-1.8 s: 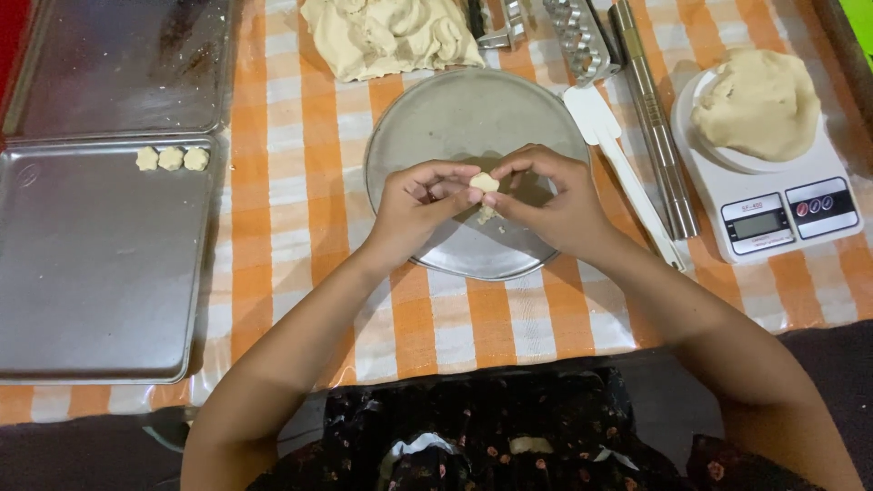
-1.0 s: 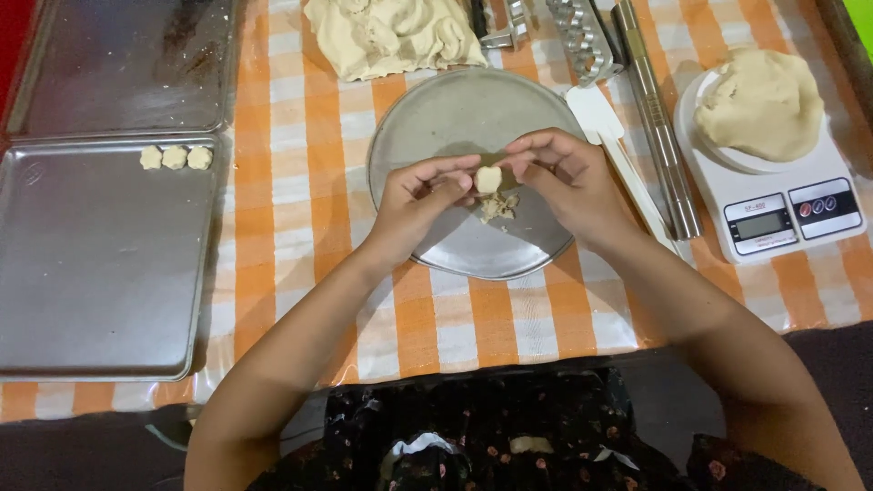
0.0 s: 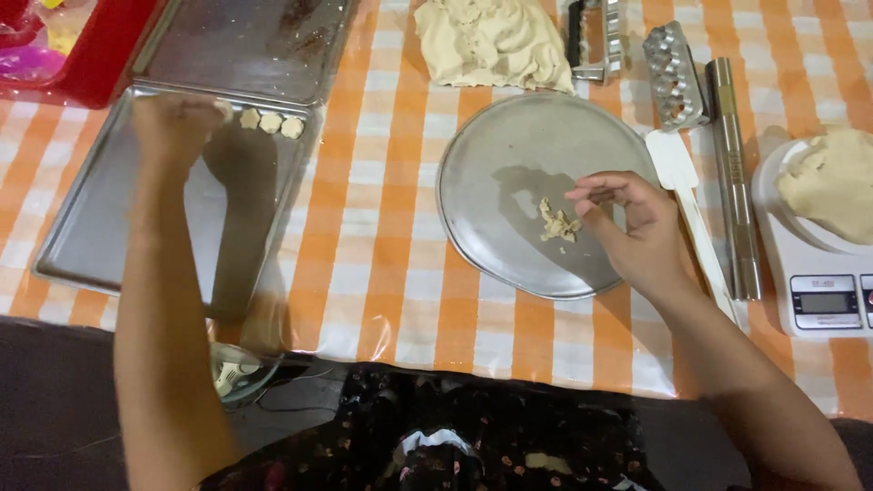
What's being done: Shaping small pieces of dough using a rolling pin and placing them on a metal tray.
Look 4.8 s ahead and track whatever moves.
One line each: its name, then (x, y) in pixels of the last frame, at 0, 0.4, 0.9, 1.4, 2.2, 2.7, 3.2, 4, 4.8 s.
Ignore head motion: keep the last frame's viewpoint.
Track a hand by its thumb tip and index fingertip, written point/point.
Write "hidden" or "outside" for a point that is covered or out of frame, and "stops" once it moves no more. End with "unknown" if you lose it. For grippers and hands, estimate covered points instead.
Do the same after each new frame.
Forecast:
bunch of dough scraps: (557, 224) (557, 224) (557, 224) (569, 228) (579, 206) (572, 190) (569, 203) (563, 201) (547, 192)
flat slab of dough: (832, 184) (832, 184) (832, 184) (832, 184) (832, 184) (832, 184) (832, 184) (819, 194) (603, 199)
left hand: (215, 114)/(221, 111) (216, 113)/(219, 115) (192, 106)/(163, 69) (555, 262)/(550, 209) (554, 215)/(560, 191) (559, 201)/(577, 169) (563, 213)/(563, 202) (558, 206)/(563, 202) (538, 191)/(546, 186)
right hand: (579, 202)/(580, 186) (583, 197)/(581, 185) (602, 183)/(600, 169) (589, 213)/(594, 177) (555, 221)/(553, 192) (573, 208)/(570, 189) outside (857, 130)/outside (635, 134)/(652, 157)

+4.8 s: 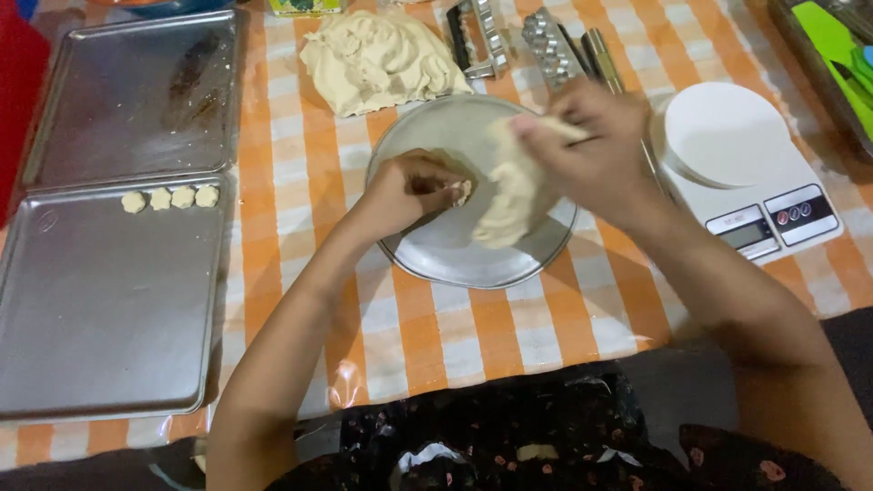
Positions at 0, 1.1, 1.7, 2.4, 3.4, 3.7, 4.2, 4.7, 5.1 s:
flat slab of dough: (516, 184) (495, 184) (494, 206) (494, 212) (479, 199) stops
steel rolling pin: (614, 86) (614, 86) (614, 86) (614, 86) (614, 86) (614, 86) (657, 113) (563, 181) (496, 170)
left hand: (462, 191)/(468, 183) (459, 220)/(470, 180) (464, 200)/(464, 174) (478, 195)/(468, 176) (502, 262)/(433, 169) (522, 261)/(493, 166) (465, 179)/(480, 146) (505, 217)/(487, 128) (450, 179)/(390, 166)
right hand: (526, 117)/(548, 134) (500, 120)/(515, 133) (478, 136)/(483, 141) (477, 137)/(477, 131) (582, 72)/(594, 47) (624, 74)/(631, 71) (631, 76)/(646, 86) (501, 190)/(497, 174) (496, 195)/(504, 176)

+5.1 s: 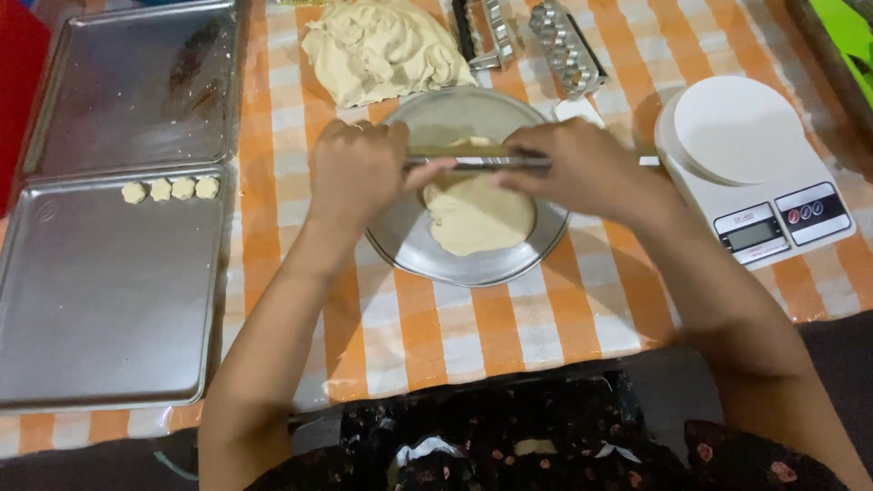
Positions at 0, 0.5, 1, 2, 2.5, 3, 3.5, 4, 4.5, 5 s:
steel rolling pin: (499, 162) (493, 156) (510, 192) (497, 172) (500, 154) (500, 150) (508, 185) (512, 214) (513, 220) (510, 237)
left hand: (453, 171)/(392, 157) (440, 164)/(388, 164) (449, 235)/(411, 181) (447, 186)/(397, 143) (419, 133)/(401, 128) (410, 124)/(404, 122) (423, 203)/(405, 156) (428, 262)/(405, 206) (436, 295)/(417, 213) (429, 294)/(422, 236)
right hand: (499, 188)/(508, 169) (536, 144)/(562, 175) (536, 210)/(542, 173) (531, 144)/(552, 155) (540, 112)/(548, 123) (539, 87)/(557, 114) (527, 176)/(537, 159) (532, 252)/(525, 205) (521, 280)/(526, 219) (520, 277)/(529, 228)

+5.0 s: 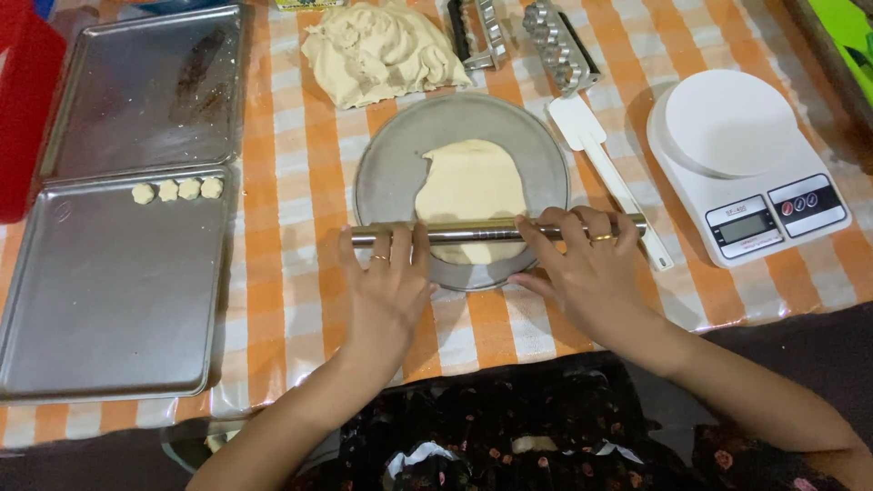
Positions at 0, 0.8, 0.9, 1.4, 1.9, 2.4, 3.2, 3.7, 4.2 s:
steel rolling pin: (494, 230) (500, 256) (501, 260) (501, 271) (508, 254) (480, 156) (478, 144) (638, 32) (624, 72)
left hand: (426, 291)/(417, 234) (418, 269)/(444, 252) (418, 275)/(447, 255) (430, 280)/(448, 273) (432, 287)/(433, 265) (419, 178)/(417, 157) (410, 124)/(409, 111) (517, 222)/(507, 153) (514, 221)/(504, 163)
right hand: (513, 273)/(521, 224) (516, 274)/(534, 268) (516, 275)/(540, 277) (529, 275)/(536, 272) (542, 258)/(542, 226) (518, 165)/(515, 137) (497, 155)/(519, 136) (620, 34)/(626, 16) (627, 93)/(635, 57)

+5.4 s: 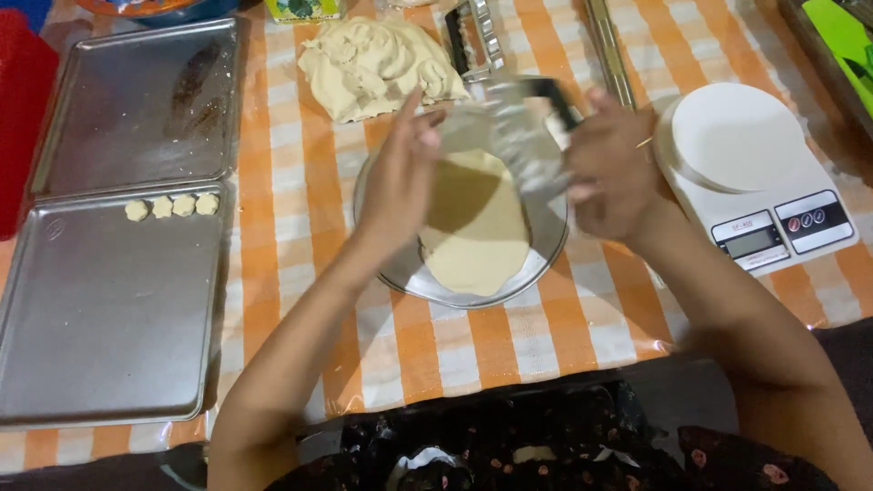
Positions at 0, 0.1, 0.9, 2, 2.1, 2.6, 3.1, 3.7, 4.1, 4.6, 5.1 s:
flat slab of dough: (475, 222) (475, 222) (433, 252) (482, 226) (487, 223) (492, 236) stops
metal multi-shape cookie cutter with black handle: (529, 136) (610, 109) (592, 181) (563, 201) (565, 201) (541, 207) (506, 195) (493, 214) stops
round metal plate: (461, 205) (461, 205) (459, 229) (500, 217) (510, 214) stops
left hand: (429, 150)/(427, 89) (470, 173)/(468, 127) (458, 150)/(472, 121) (498, 239)/(459, 160) (507, 237)/(475, 157) (515, 259)/(510, 170) (477, 215)/(487, 177) (474, 200)/(469, 201) (477, 204)/(469, 203) (480, 209)/(471, 210) (476, 208)/(468, 214)
right hand: (574, 192)/(565, 175) (663, 136)/(657, 123) (605, 176)/(610, 177) (560, 194)/(559, 181) (562, 196)/(560, 183) (492, 189)/(481, 174) (519, 184)/(520, 163) (494, 205)/(497, 189) (496, 203)/(505, 193) (502, 190)/(507, 197) (501, 190)/(496, 191)

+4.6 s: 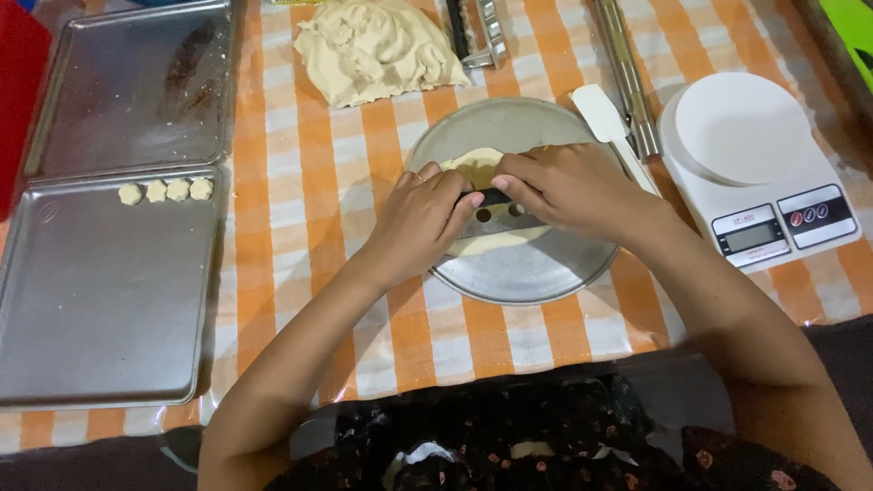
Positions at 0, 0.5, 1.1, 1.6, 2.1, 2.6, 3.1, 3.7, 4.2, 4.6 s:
metal multi-shape cookie cutter with black handle: (492, 209) (489, 209) (491, 213) (489, 218) (485, 223) (486, 226) (489, 229) stops
left hand: (478, 198)/(469, 199) (473, 197)/(465, 202) (477, 192)/(467, 187) (542, 129)/(525, 99) (546, 144)/(514, 99) (540, 141)/(510, 100) (542, 141)/(512, 114) (541, 140)/(510, 105) (545, 150)/(506, 97) (542, 151)/(508, 92)
right hand: (500, 179)/(505, 187) (499, 179)/(494, 180) (493, 176)/(503, 178) (486, 154)/(482, 142) (491, 161)/(486, 141) (529, 188)/(525, 167) (528, 194)/(525, 167) (526, 192)/(524, 158) (526, 202)/(524, 162) (504, 193)/(504, 142)

